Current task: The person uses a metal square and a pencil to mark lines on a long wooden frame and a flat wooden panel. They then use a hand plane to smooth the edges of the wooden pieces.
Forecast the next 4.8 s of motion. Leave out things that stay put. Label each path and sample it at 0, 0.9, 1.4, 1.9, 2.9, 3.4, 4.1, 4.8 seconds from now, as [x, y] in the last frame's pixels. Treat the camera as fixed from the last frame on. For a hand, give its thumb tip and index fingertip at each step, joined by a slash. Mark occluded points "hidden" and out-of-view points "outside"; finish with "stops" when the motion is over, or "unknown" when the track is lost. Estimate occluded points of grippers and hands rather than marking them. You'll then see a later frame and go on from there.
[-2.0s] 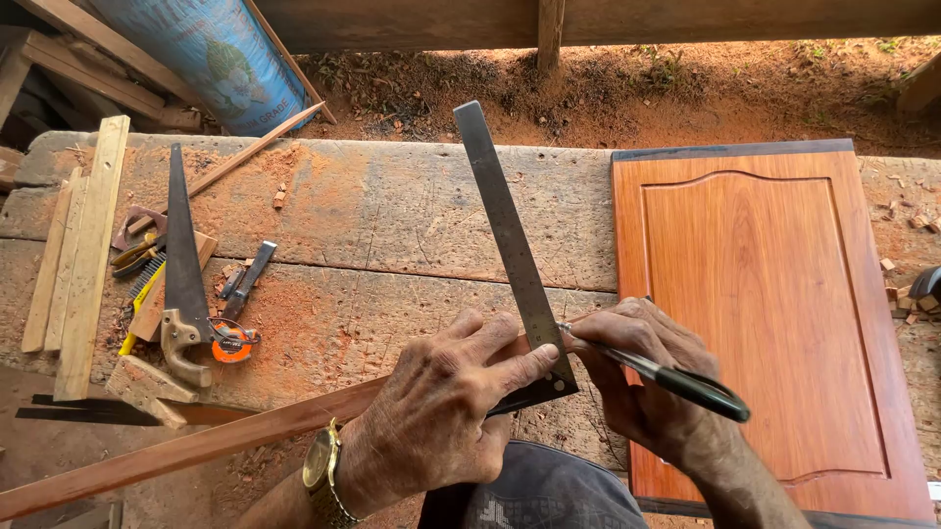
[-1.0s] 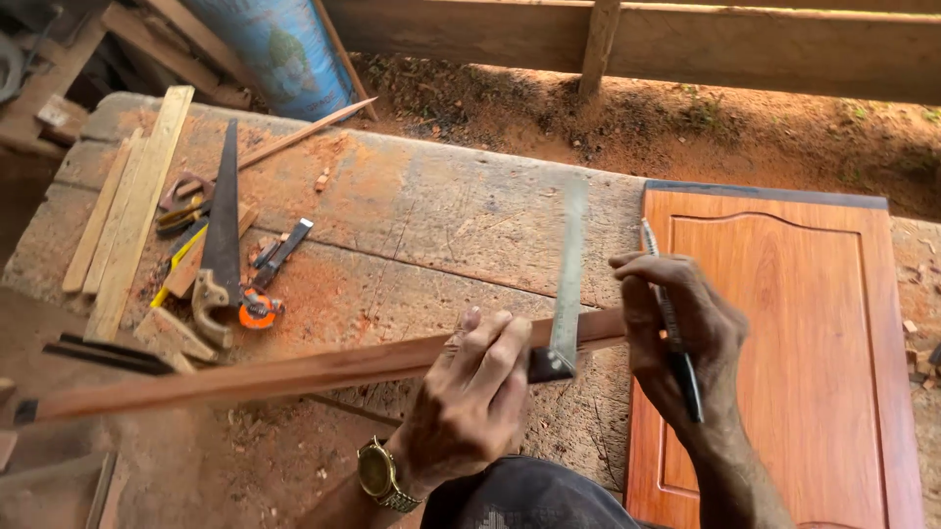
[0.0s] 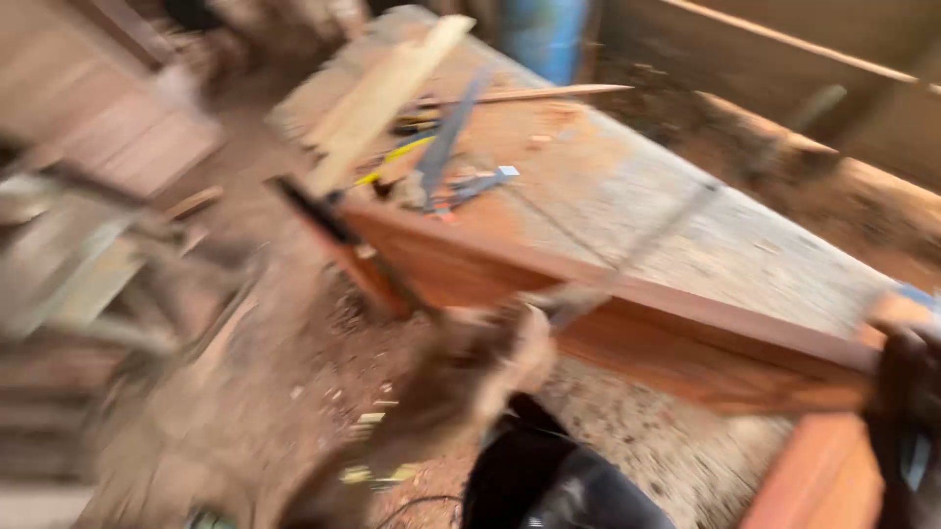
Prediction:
metal try square with black handle: [625, 264] [538, 280] [518, 283] [532, 289] [593, 314] [683, 474] [656, 440] [656, 440]
pen with black cap: [912, 456] outside hidden hidden [790, 373] [802, 358] [834, 380] [701, 346]
wooden cabinet door with black ends: [617, 320] [565, 326] [533, 330] [565, 308] [536, 285] [573, 292] [613, 285] [592, 269]
small metal hinge: hidden outside outside outside [737, 324] [756, 315] [780, 308] [780, 309]
right hand: [911, 339]/[907, 326] outside outside unknown

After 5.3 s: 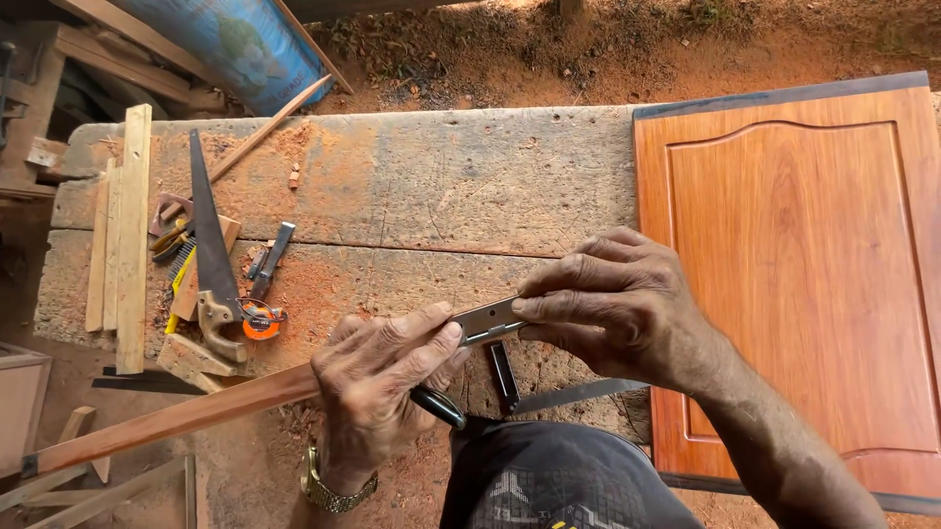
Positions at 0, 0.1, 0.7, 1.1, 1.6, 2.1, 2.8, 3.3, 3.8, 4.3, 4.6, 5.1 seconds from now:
pen with black cap: [432, 403] [431, 402] [430, 403] [429, 412] [425, 411] [425, 412] [163, 355] [384, 264] [407, 366] [376, 371] [389, 365] [385, 358]
wooden cabinet door with black ends: [306, 382] [307, 381] [304, 378] [308, 379] [309, 379] [306, 375] [270, 392] [308, 380] [305, 375] stops
small metal hinge: [488, 322] [489, 322] [478, 323] [479, 326] [480, 325] [472, 327] [521, 310] [522, 297] stops
left hand: [457, 375]/[453, 330] [463, 355]/[456, 330] [458, 356]/[457, 330] [457, 361]/[456, 332] [456, 361]/[454, 332] [455, 357]/[456, 328] [185, 371]/[252, 316] [380, 314]/[415, 286] [431, 357]/[409, 327] [429, 359]/[395, 339] stops
right hand: [529, 336]/[520, 317] [527, 338]/[518, 320] [521, 347]/[498, 331] [516, 348]/[498, 319] [516, 359]/[503, 299] [511, 336]/[488, 320] [507, 328]/[491, 323] [507, 311]/[493, 306] [504, 309]/[487, 303] stops

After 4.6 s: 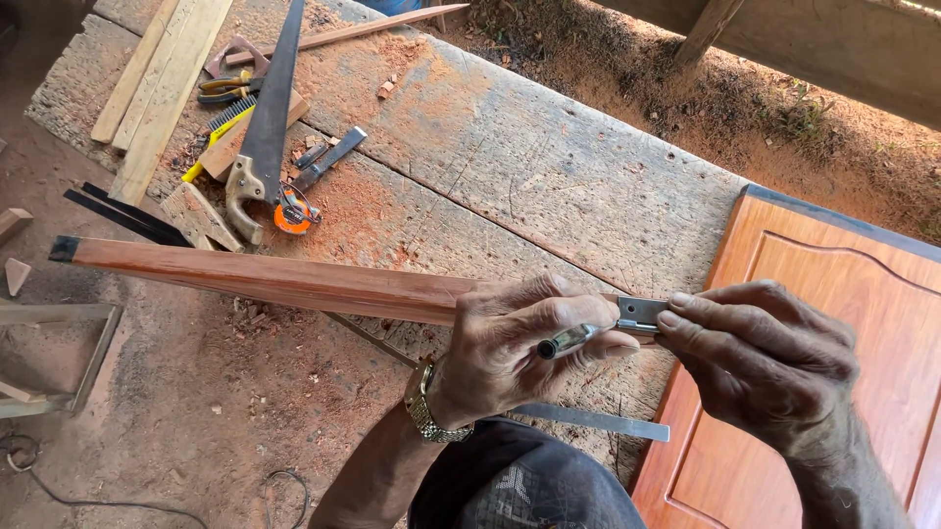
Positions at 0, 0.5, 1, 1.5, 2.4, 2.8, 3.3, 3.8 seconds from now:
metal try square with black handle: [579, 417] [579, 417] [579, 417] [579, 417] [579, 417] [579, 417] [579, 417] [538, 432]
pen with black cap: [570, 338] [569, 329] [568, 336] [575, 331] [596, 258] [638, 276] [637, 326] [597, 449]
wooden cabinet door with black ends: [419, 297] [419, 295] [418, 295] [421, 298] [420, 306] [497, 304] [413, 331] [329, 333]
small metal hinge: [643, 316] [642, 312] [641, 314] [643, 315] [592, 383] [582, 396] stops
left hand: [628, 349]/[608, 315] [626, 347]/[606, 312] [626, 347]/[605, 311] [630, 353]/[610, 320] [569, 269]/[556, 257] [602, 290]/[597, 267] [580, 339]/[595, 298] [523, 339]/[510, 282]
right hand: [667, 323]/[664, 314] [668, 322]/[664, 313] [666, 323]/[667, 314] [669, 325]/[667, 314] [571, 383]/[579, 376] [542, 406]/[551, 390] [613, 322]/[655, 295] [570, 421]/[566, 441]

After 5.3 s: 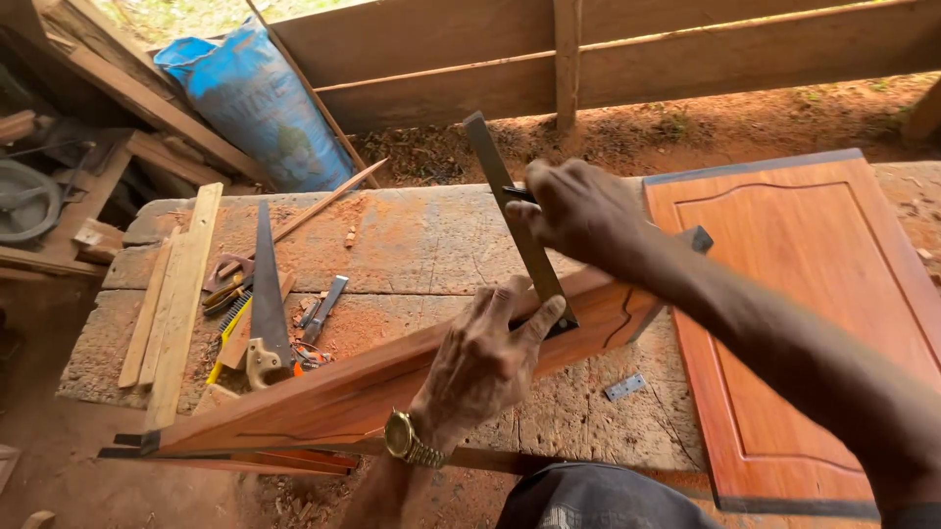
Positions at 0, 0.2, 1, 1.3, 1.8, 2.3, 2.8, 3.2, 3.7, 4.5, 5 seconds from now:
metal try square with black handle: [523, 238] [539, 246] [561, 243] [555, 242] [551, 250] [549, 248] [550, 245] [549, 245] [551, 249] [582, 320] [597, 321]
pen with black cap: [522, 194] [552, 231] [645, 347] [758, 396] [710, 303] [683, 290] [672, 305] [676, 308] [726, 339] [649, 272] [667, 311]
wooden cabinet door with black ends: [412, 375] [445, 358] [477, 343] [465, 349] [445, 371] [446, 360] [449, 354] [445, 357] [447, 368] [478, 348] [487, 348]
left hand: [525, 340]/[563, 304] [537, 351]/[571, 308] [563, 349]/[591, 301] [556, 353]/[588, 304] [558, 364]/[588, 317] [555, 360]/[588, 314] [556, 360]/[598, 301] [556, 359]/[588, 308] [551, 361]/[583, 309] [549, 334]/[548, 303] [535, 331]/[584, 292]
right hand: [515, 213]/[531, 209] [619, 344]/[630, 328] [596, 357]/[591, 344] [849, 353]/[754, 364] [644, 307]/[643, 292] [622, 299]/[628, 290] [605, 298]/[615, 286] [610, 299]/[620, 290] [674, 329]/[666, 322] [612, 293]/[639, 238] [614, 313]/[663, 269]

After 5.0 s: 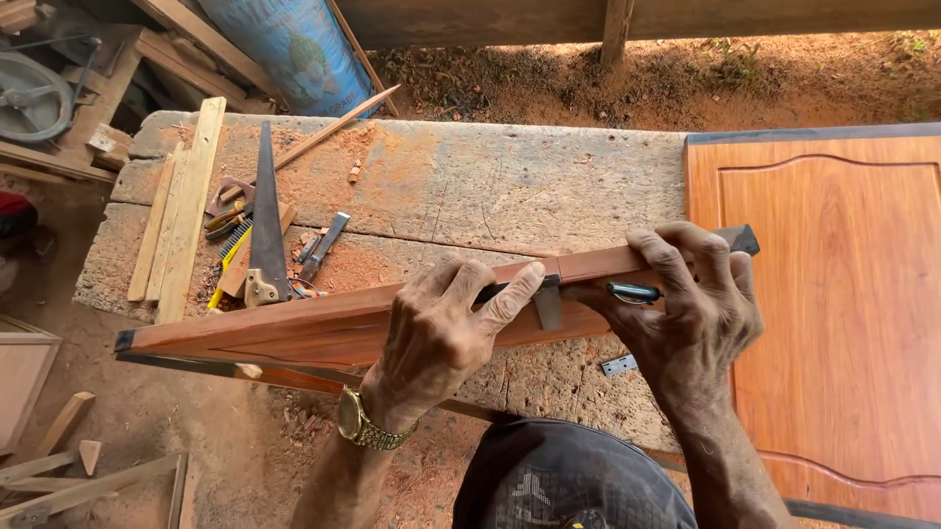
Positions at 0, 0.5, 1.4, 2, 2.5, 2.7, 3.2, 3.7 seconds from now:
metal try square with black handle: [545, 298] [543, 294] [536, 301] [527, 298] stops
pen with black cap: [635, 292] [635, 294] [644, 296] [757, 474] [583, 378] [595, 377] [605, 378] [712, 372]
wooden cabinet door with black ends: [426, 312] [425, 305] [406, 316] [395, 315] [385, 317] [386, 319] [389, 319] [380, 330]
left hand: [482, 298]/[537, 263] [494, 302]/[540, 262] [514, 295]/[539, 257] [535, 294]/[518, 265] [537, 298]/[514, 272] [537, 299]/[515, 270] [533, 300]/[514, 264] [530, 300]/[504, 280]
right hand: [578, 286]/[640, 244] [577, 286]/[638, 245] [584, 283]/[636, 245] [624, 360]/[657, 305] [560, 342]/[584, 328] [570, 339]/[586, 328] [569, 329]/[583, 325] [681, 339]/[680, 282]

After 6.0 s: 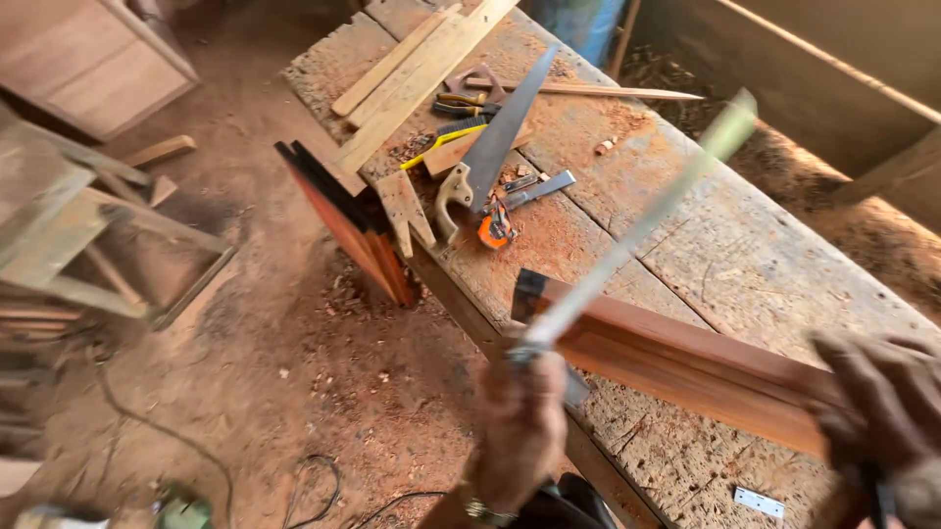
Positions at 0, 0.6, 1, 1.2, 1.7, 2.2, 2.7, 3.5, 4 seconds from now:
metal try square with black handle: [617, 257] [618, 262] [615, 267] [613, 260] [633, 240] [617, 233] stops
pen with black cap: [876, 492] [672, 428] [693, 426] [694, 413] [456, 421] [560, 354] [555, 345] [553, 364] [554, 360]
wooden cabinet door with black ends: [735, 375] [776, 421] [800, 409] [762, 395] [794, 373] [773, 356] [770, 357] [775, 356] [778, 356]
left hand: [539, 357]/[558, 356] [607, 378]/[647, 380] [610, 385]/[617, 395] [651, 403]/[629, 355] [580, 407]/[570, 390] [608, 335]/[624, 351] [599, 326]/[614, 340] [608, 352]/[617, 337] [610, 351]/[617, 337]
right hand: [845, 376]/[870, 325] [620, 405]/[608, 316] [625, 396]/[603, 326] [633, 407]/[602, 322] [641, 371]/[619, 303] [622, 363]/[603, 295] [624, 359]/[603, 298] [624, 362]/[599, 298] [629, 366]/[602, 299]

